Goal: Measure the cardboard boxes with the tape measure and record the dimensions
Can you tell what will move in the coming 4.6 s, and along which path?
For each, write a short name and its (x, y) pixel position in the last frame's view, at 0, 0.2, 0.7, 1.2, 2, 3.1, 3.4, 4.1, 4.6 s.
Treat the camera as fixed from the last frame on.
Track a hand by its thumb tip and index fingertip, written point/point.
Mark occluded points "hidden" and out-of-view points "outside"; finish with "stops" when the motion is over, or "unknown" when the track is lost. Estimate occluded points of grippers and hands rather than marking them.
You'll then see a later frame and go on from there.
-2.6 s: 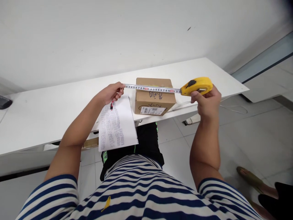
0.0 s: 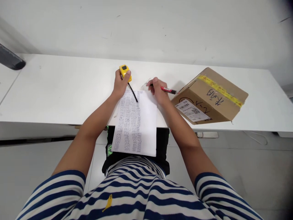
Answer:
yellow tape measure: (125, 73) (125, 72) (128, 73) (129, 73) (129, 74) (130, 75) (126, 76) (190, 123) (229, 132)
red and black pen: (164, 89) (157, 89) (156, 88) (157, 89) (158, 89) (159, 89) (148, 94) (143, 85) (143, 85)
left hand: (129, 69)/(126, 70) (129, 69)/(126, 70) (132, 71)/(128, 72) (132, 72)/(129, 71) (133, 73)/(130, 72) (134, 73)/(129, 72) (131, 74)/(123, 71) (206, 159)/(203, 103) (244, 116)/(206, 125)
right hand: (152, 77)/(145, 86) (145, 80)/(144, 90) (144, 83)/(146, 92) (144, 83)/(146, 92) (144, 83)/(146, 92) (146, 83)/(148, 92) (141, 87)/(139, 87) (170, 116)/(181, 112) (210, 138)/(238, 122)

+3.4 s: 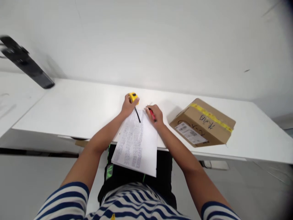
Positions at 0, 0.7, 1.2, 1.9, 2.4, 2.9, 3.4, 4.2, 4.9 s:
yellow tape measure: (134, 98) (191, 140) (228, 153) (269, 134) (265, 130) (209, 143) (199, 127) (206, 123) (218, 133)
red and black pen: (152, 114) (149, 109) stops
left hand: (138, 97)/(132, 94) (205, 169)/(198, 123) (235, 137)/(207, 145) (200, 94)/(188, 99) (200, 97)/(187, 101) (239, 94)/(221, 99) (226, 99)/(215, 101) (222, 100)/(212, 103) (259, 92)/(236, 97)
right hand: (146, 108)/(145, 108) (173, 134)/(182, 131) (213, 158)/(233, 143) (262, 140)/(287, 128) (263, 137)/(276, 127) (204, 147)/(242, 158) (195, 127)/(226, 128) (202, 122)/(232, 122) (207, 134)/(253, 135)

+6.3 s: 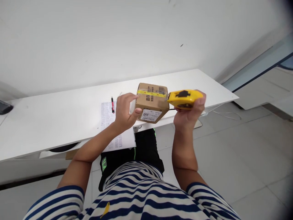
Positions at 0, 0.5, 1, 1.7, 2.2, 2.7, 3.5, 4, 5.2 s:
yellow tape measure: (185, 99) (181, 119) (184, 94) (183, 92) (130, 139) (96, 99) (103, 97) stops
red and black pen: (113, 105) (113, 105) (113, 105) (113, 105) (113, 105) (113, 105) (118, 105) (124, 99) (125, 99)
left hand: (141, 112)/(139, 98) (155, 107)/(143, 111) (140, 88)/(133, 95) (140, 87)/(131, 94) (122, 130)/(133, 131) (97, 96)/(89, 95) (105, 94)/(96, 93) stops
right hand: (199, 98)/(186, 94) (187, 134)/(191, 108) (192, 86)/(184, 89) (195, 88)/(187, 88) (122, 151)/(124, 140) (121, 122)/(119, 114) (115, 103)/(115, 102) (115, 99)/(121, 104) (116, 98)/(121, 104)

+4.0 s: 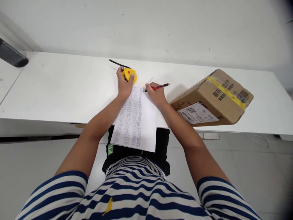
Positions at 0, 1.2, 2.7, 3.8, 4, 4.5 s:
yellow tape measure: (129, 75) (130, 75) (130, 75) (188, 121) (236, 166) outside
red and black pen: (157, 87) (158, 87) (160, 85) (135, 94) stops
left hand: (133, 73)/(121, 66) (133, 72)/(123, 66) (134, 71)/(123, 64) (220, 125)/(193, 95) unknown
right hand: (145, 82)/(148, 91) (145, 82)/(149, 91) (147, 82)/(151, 91) (171, 118)/(179, 116) (200, 139)/(222, 141) outside

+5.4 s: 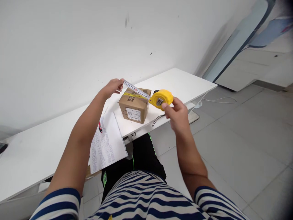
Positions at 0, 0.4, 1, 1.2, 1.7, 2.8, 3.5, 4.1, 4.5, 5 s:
yellow tape measure: (162, 99) (137, 114) (127, 113) (128, 113) (133, 110) (164, 98) (139, 105) (160, 94) (155, 96) (156, 108)
cardboard box with yellow tape: (135, 105) (135, 105) (135, 105) (135, 105) (135, 105) hidden (133, 111) stops
left hand: (126, 78)/(122, 86) (140, 75)/(137, 81) (144, 88)/(141, 92) (144, 88)/(141, 92) (139, 79)/(138, 83) unknown
right hand: (159, 104)/(160, 98) (130, 124)/(136, 110) (118, 119)/(131, 100) (119, 118)/(131, 102) (127, 117)/(136, 100) (156, 102)/(171, 94) (135, 118)/(137, 95) (159, 99)/(161, 87) (153, 102)/(154, 89) (149, 119)/(157, 101)

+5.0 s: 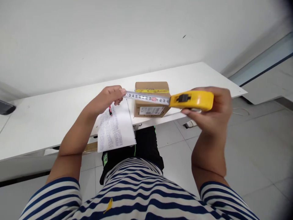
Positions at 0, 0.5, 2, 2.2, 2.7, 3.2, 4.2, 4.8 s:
yellow tape measure: (192, 100) (116, 116) (106, 93) stops
red and black pen: (110, 111) (110, 111) (122, 98) stops
left hand: (128, 90)/(121, 100) (101, 107)/(121, 119) (110, 94)/(105, 93) stops
right hand: (177, 112)/(194, 92) (116, 119)/(110, 112) (112, 97)/(119, 103) (113, 100)/(119, 104) (114, 100)/(118, 105) (115, 100)/(119, 104) stops

